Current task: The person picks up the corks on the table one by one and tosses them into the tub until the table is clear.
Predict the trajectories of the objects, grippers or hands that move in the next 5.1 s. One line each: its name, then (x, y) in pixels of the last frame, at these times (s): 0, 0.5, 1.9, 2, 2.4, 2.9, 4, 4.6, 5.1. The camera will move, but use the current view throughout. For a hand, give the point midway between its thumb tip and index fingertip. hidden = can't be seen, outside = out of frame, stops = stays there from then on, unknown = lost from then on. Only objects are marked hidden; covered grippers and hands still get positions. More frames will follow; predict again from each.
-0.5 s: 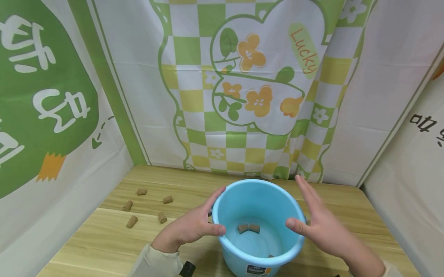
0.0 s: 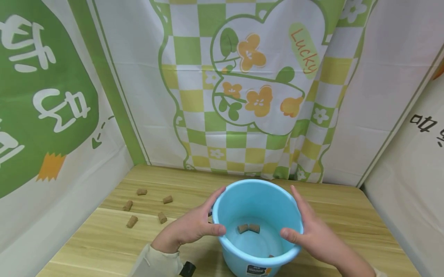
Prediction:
left hand: (220, 202) (221, 202) (221, 202) (221, 202) (221, 202) (221, 202) (198, 197) (163, 185) (120, 188)
right hand: (278, 205) (279, 210) (283, 215) stops

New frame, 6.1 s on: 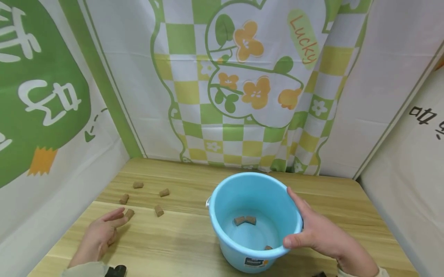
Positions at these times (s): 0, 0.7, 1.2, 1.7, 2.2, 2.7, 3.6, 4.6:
brown cork: (129, 214) (129, 214) (131, 214) (131, 214) (135, 209) (147, 196) (187, 177) (226, 182)
left hand: (123, 211) (125, 211) (126, 212) (126, 211) (130, 204) (143, 192) (182, 173) (220, 180)

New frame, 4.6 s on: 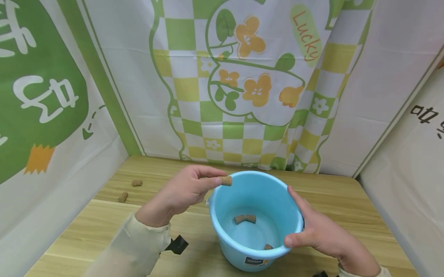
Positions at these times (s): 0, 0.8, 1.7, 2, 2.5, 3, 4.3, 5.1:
brown cork: (226, 181) (238, 185) (241, 243) stops
left hand: (221, 179) (233, 183) (220, 179) (210, 176) (156, 157) (120, 160) (115, 188) (119, 192)

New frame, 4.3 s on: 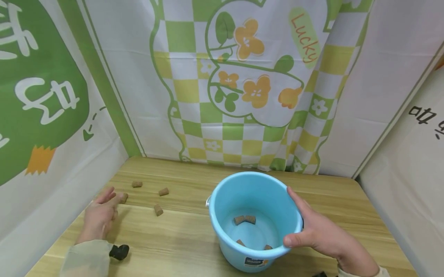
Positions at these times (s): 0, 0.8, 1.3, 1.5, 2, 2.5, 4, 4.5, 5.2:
brown cork: (123, 199) (123, 199) (124, 198) (126, 198) (128, 199) (131, 201) (166, 175) (176, 171) (199, 175)
left hand: (116, 189) (120, 193) (121, 194) (123, 195) (126, 198) (128, 197) (159, 170) (170, 166) (192, 170)

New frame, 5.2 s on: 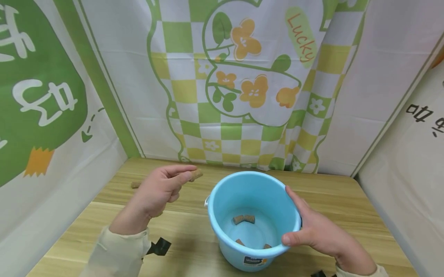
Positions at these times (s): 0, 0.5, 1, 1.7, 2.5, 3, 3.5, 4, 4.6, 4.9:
brown cork: (196, 175) (214, 181) (219, 181) (226, 185) (229, 229) stops
left hand: (191, 171) (208, 179) (215, 180) (222, 183) (210, 174) (188, 167) (158, 166) (151, 179) (151, 193) (151, 197)

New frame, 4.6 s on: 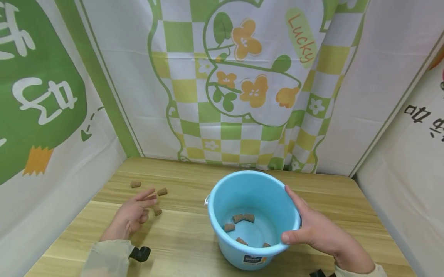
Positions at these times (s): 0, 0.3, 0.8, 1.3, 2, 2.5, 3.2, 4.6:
left hand: (151, 192) (151, 197) (147, 201) (152, 201) (156, 202) (157, 204) (156, 201) (154, 198)

